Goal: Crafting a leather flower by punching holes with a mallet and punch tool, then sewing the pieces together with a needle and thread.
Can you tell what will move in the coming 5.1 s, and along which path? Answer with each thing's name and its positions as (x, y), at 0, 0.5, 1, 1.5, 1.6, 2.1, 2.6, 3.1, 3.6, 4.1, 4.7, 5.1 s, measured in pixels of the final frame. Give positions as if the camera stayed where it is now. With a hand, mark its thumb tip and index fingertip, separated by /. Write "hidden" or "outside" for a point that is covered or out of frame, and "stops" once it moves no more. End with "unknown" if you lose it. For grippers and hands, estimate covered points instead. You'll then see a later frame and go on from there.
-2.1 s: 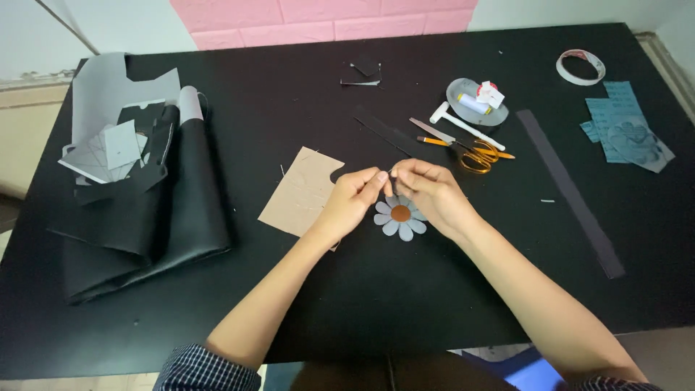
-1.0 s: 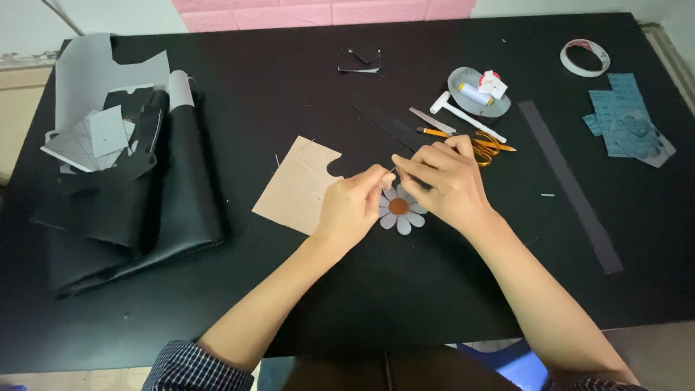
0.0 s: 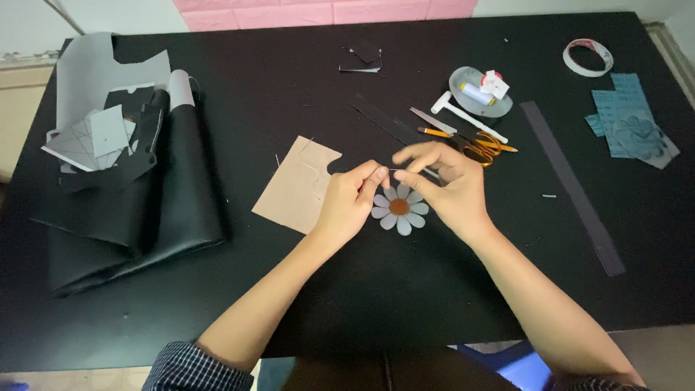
grey leather flower with orange center: (399, 207) (399, 207) (399, 207) (399, 207) (399, 207) (399, 207) (399, 207) (399, 207) (401, 207) (392, 174) (393, 165) (390, 164)
needle with white thread: (391, 169) (369, 155) (390, 180) (440, 133) (456, 130) (475, 141) (413, 182) (468, 157) (524, 167) (524, 167) (497, 155) (500, 157)
tan leather sheet with round cutouts: (301, 186) (301, 186) (301, 186) (301, 186) (301, 186) (301, 186) (301, 186) (301, 186) (301, 186) (324, 184) stops
left hand: (381, 168)/(387, 190) (351, 145)/(364, 168) (384, 169)/(386, 195) (359, 156)/(360, 182) (359, 161)/(364, 184) (362, 175)/(369, 192) (383, 188)/(380, 145) (403, 203)/(401, 150) (407, 208)/(387, 191) (400, 176)/(385, 167) (391, 167)/(388, 165) (388, 165)/(384, 153)
right hand: (393, 172)/(403, 170) (421, 155)/(424, 135) (392, 186)/(392, 181) (532, 95)/(525, 100) (553, 90)/(551, 93) (590, 99)/(578, 109) (416, 156)/(411, 162) (404, 197)/(399, 202) (646, 106)/(652, 96) (442, 142)/(430, 136) (400, 172)/(398, 166) (432, 151)/(410, 137)

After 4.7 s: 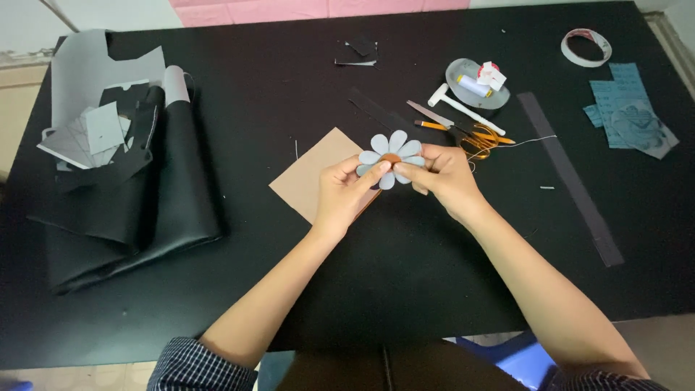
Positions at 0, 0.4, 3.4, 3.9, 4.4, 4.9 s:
grey leather flower with orange center: (390, 160) (387, 158) (347, 140) (352, 139) (354, 140) (363, 153)
needle with white thread: (494, 147) (497, 148) (429, 170) (435, 171) (438, 172) (396, 180)
left hand: (388, 162)/(385, 159) (385, 159)/(382, 147) (347, 138)/(346, 129) (353, 140)/(352, 131) (349, 141)/(358, 125) (365, 156)/(363, 148)
right hand: (398, 166)/(396, 160) (429, 145)/(407, 131) unknown

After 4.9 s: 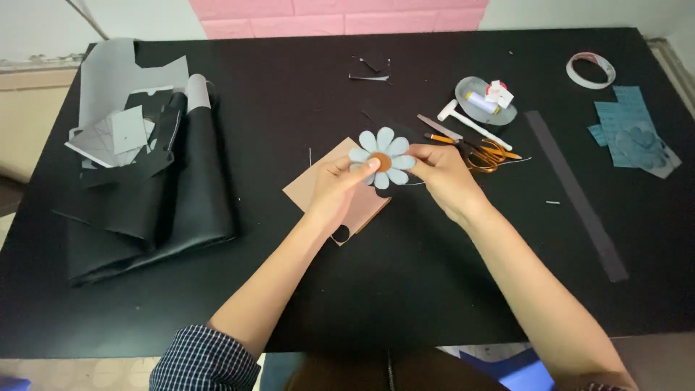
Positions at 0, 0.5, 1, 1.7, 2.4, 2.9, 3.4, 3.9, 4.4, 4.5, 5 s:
grey leather flower with orange center: (381, 160) (388, 158) (380, 154) (392, 163) (381, 162) (388, 167) (385, 171) (382, 176) (382, 178) (382, 178) (388, 183)
needle with white thread: (419, 182) (435, 179) (425, 157) (423, 173) (413, 165) (406, 164) (402, 168) (399, 174) (397, 175) (398, 175) (405, 176)
left hand: (382, 162)/(381, 155) (386, 163)/(382, 151) (378, 157)/(375, 150) (393, 170)/(387, 161) (384, 164)/(377, 156) (391, 170)/(388, 162) (389, 170)/(388, 166) (391, 175)/(386, 173) (389, 177)/(386, 174) (390, 177)/(387, 175) (394, 180)/(391, 178)
right hand: (395, 155)/(389, 150) (435, 144)/(427, 141) (418, 156)/(413, 147) (401, 170)/(402, 172) (420, 162)/(414, 152) (408, 162)/(401, 159) (404, 163)/(399, 163) (401, 168)/(396, 169) (399, 168)/(395, 171) (400, 168)/(396, 171) (398, 173)/(406, 165)

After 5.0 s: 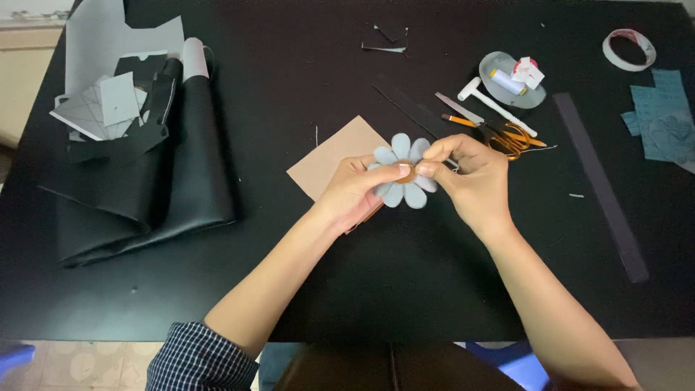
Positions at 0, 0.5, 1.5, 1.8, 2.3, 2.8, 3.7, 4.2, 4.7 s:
grey leather flower with orange center: (404, 172) (402, 172) (376, 147) (391, 157) (395, 158) (394, 154) (407, 157) (404, 156) (410, 159)
needle with white thread: (424, 165) (415, 166) (485, 149) (413, 168) (439, 165) (470, 135) (420, 167) (430, 164) (426, 162)
left hand: (411, 169)/(408, 166) (410, 177)/(405, 177) (382, 146)/(379, 144) (400, 153)/(390, 160) (401, 158)/(393, 158) (399, 153)/(392, 144) (413, 159)/(409, 160) stops
right hand: (416, 161)/(425, 153) (412, 166)/(413, 166) (663, 89)/(657, 89) (425, 157)/(431, 144) (455, 141)/(452, 137) (505, 110)/(499, 108) (424, 168)/(423, 156) (436, 161)/(432, 155) (430, 163)/(428, 159)

